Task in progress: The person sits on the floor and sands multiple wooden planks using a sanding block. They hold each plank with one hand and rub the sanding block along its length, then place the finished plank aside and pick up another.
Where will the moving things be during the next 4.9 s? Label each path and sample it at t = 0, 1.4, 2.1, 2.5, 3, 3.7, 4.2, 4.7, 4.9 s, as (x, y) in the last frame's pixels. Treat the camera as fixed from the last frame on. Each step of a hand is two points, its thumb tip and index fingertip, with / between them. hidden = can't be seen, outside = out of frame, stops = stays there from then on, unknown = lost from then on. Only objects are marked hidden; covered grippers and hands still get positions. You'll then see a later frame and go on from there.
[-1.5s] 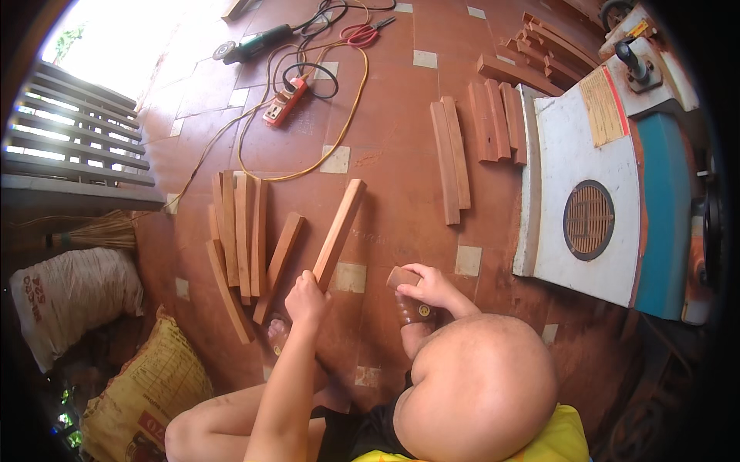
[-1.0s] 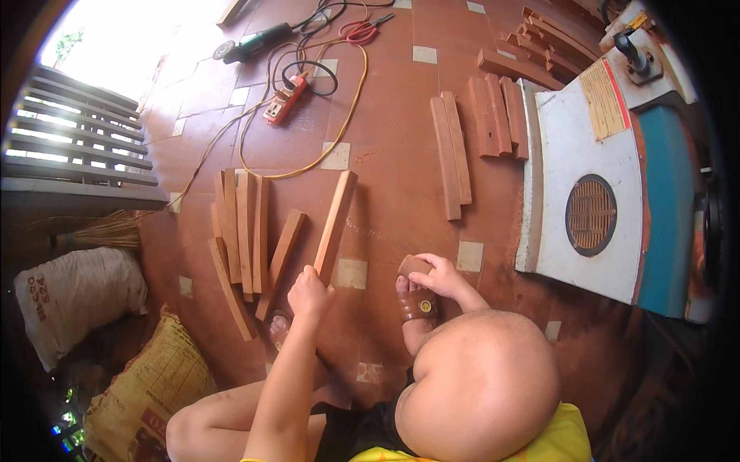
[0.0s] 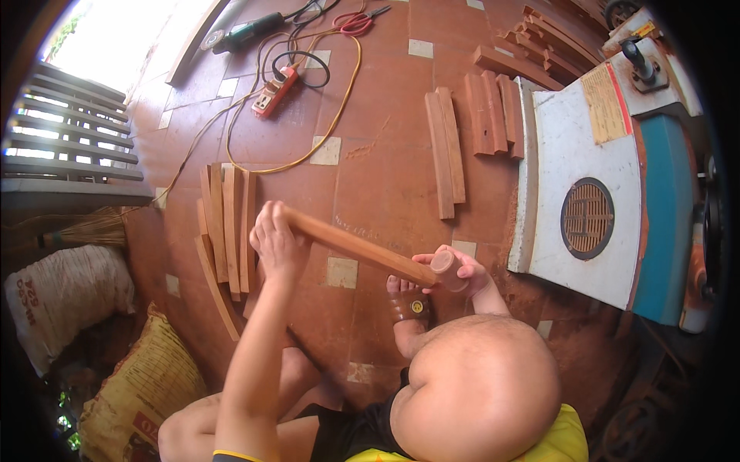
curved wooden plank: (356, 247) (374, 259) (366, 275) (362, 271) (361, 273) (360, 283) stops
cylindrical sanding block: (449, 270) (403, 215) (374, 297) (368, 282) (367, 289) (384, 214) (373, 237) (362, 252) (365, 254)
left hand: (300, 229)/(278, 203) (378, 314)/(379, 299) (348, 292)/(369, 320) stops
right hand: (462, 270)/(438, 258) (395, 234)/(399, 204) (373, 313)/(365, 280) (369, 293)/(362, 257) (364, 300)/(356, 265) (377, 232)/(381, 202) (370, 259)/(367, 227) (362, 271)/(354, 238) (365, 271)/(356, 240)

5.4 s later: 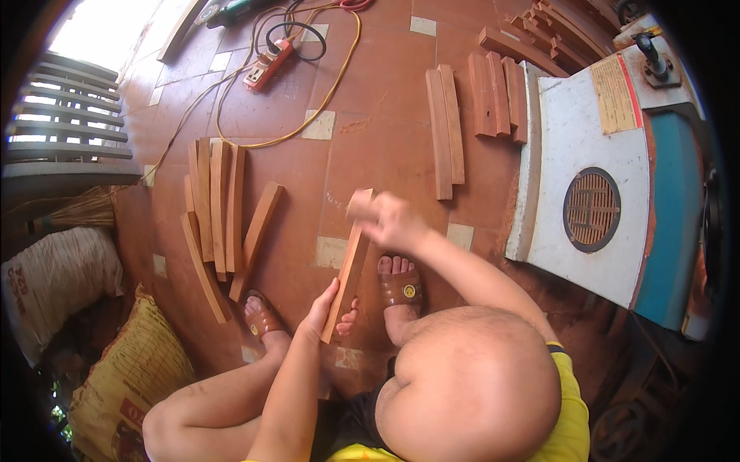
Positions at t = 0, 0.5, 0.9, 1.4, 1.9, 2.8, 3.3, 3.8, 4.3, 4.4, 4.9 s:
cylindrical sanding block: (364, 207) (378, 192) (375, 208) (382, 194) (384, 200) (379, 203) (372, 232) (358, 265) (354, 289) (356, 271) (362, 242)
right hand: (358, 240)/(351, 207) (369, 217)/(369, 186) (367, 234)/(363, 205) (374, 217)/(374, 185) (378, 220)/(378, 187) (373, 223)/(373, 190) (368, 254)/(363, 219) (363, 278)/(349, 246) (358, 294)/(342, 262) (359, 283)/(345, 252) (363, 259)/(355, 228)

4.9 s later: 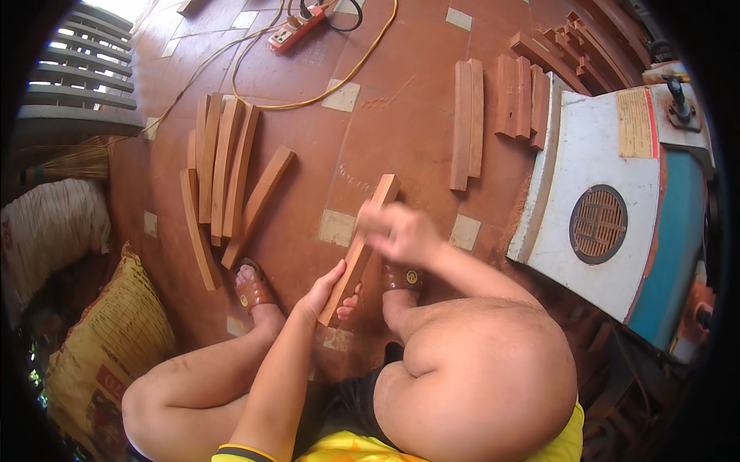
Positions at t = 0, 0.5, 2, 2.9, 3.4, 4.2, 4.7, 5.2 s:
curved wooden plank: (358, 253) (359, 252) (361, 254) (367, 251) (378, 256) (377, 242) (375, 249) (373, 251)
cylindrical sanding block: (375, 219) (384, 203) (394, 188) (402, 193) (393, 233) (399, 212) (387, 238) (389, 232)
left hand: (340, 258)/(357, 290) (340, 260)/(358, 291) (343, 260)/(355, 293) (364, 265)/(353, 284) (383, 275)/(356, 283) (377, 267)/(356, 284) stops
right hand: (373, 238)/(370, 204) (377, 228)/(375, 193) (385, 210)/(386, 177) (394, 214)/(398, 181) (396, 241)/(394, 208) (397, 230)/(396, 195) (388, 247)/(383, 212) (387, 245)/(384, 210)

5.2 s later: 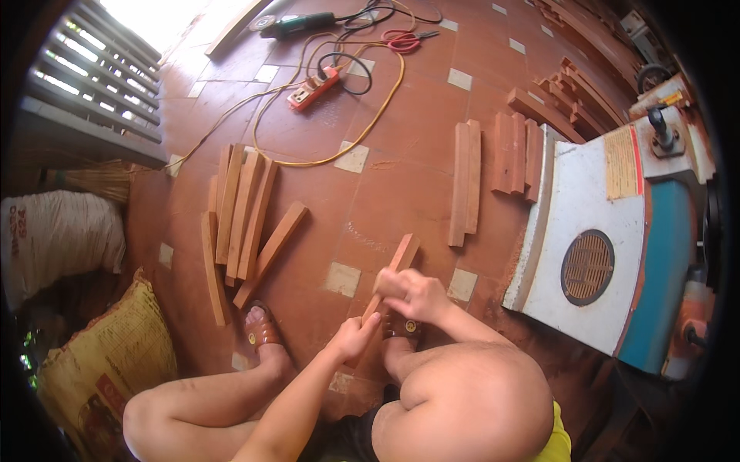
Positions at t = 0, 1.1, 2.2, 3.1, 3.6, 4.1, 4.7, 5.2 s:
curved wooden plank: (377, 301) (374, 286) (359, 269) (364, 298) (356, 306) (359, 305) (362, 307) (365, 305)
cylindrical sanding block: (392, 284) (429, 272) (416, 277) (403, 263) (419, 258) (392, 270) (387, 273) (410, 246)
left hand: (378, 314)/(370, 333) (376, 304)/(373, 315) (358, 308)/(347, 304) (353, 318)/(353, 328) (340, 322)/(345, 334) (342, 318)/(351, 333) (340, 317)/(355, 335) (342, 318)/(358, 335)
right hand: (389, 296)/(388, 264) (417, 281)/(437, 258) (407, 286)/(422, 264) (395, 279)/(405, 250) (410, 269)/(427, 245) (387, 287)/(398, 257) (383, 291)/(391, 260) (400, 265)/(410, 237)

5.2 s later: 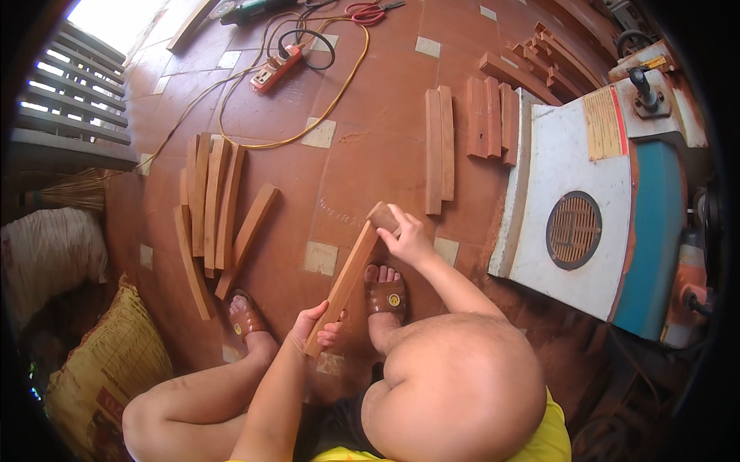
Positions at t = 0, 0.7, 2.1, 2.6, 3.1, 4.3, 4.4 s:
curved wooden plank: (345, 284) (343, 290) (352, 277) (355, 274) (356, 276) (323, 230) (324, 229)
cylindrical sanding block: (384, 218) (377, 227) (349, 312) (370, 234) (386, 211) (406, 243) (403, 249)
left hand: (323, 300)/(341, 316) (322, 301)/(341, 316) (334, 282)/(361, 300) (340, 268)/(359, 293) (340, 272)/(357, 299) (336, 277)/(328, 266) (329, 276)/(321, 266)
right hand: (375, 240)/(383, 210) (370, 251)/(379, 221) (357, 316)/(348, 279) (365, 262)/(367, 229) (374, 229)/(388, 199) (402, 250)/(410, 231) (399, 256)/(407, 237)

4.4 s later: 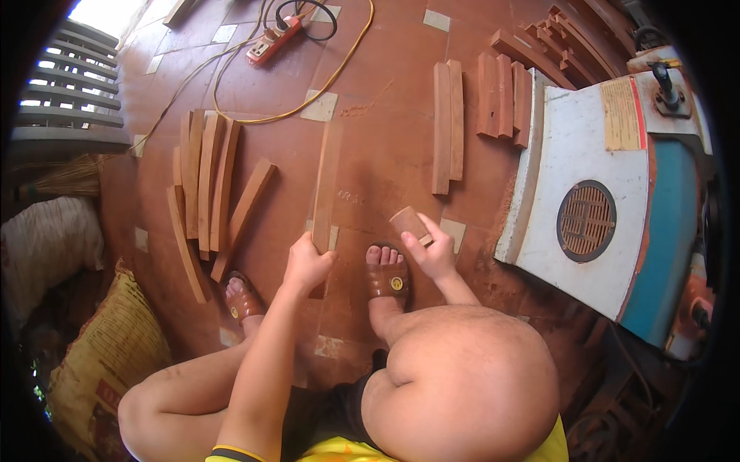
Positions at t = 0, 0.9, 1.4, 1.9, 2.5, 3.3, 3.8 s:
curved wooden plank: (325, 202) (355, 225) (366, 231) (323, 215) (311, 195) (313, 201) hidden
cylindrical sanding block: (409, 226) (428, 188) (405, 196) (331, 153) (277, 189) (280, 183) (266, 195)
left hand: (330, 252)/(321, 241) (326, 263)/(320, 247) (373, 242)/(361, 222) (344, 195)/(321, 197) (339, 177)/(319, 167) (343, 180)/(319, 159) (332, 179)/(319, 161)
right hand: (405, 233)/(414, 213) (439, 190)/(424, 187) (420, 214)/(399, 178) (339, 208)/(323, 122) (300, 219)/(247, 144) (296, 221)/(254, 144) (279, 227)/(245, 146)

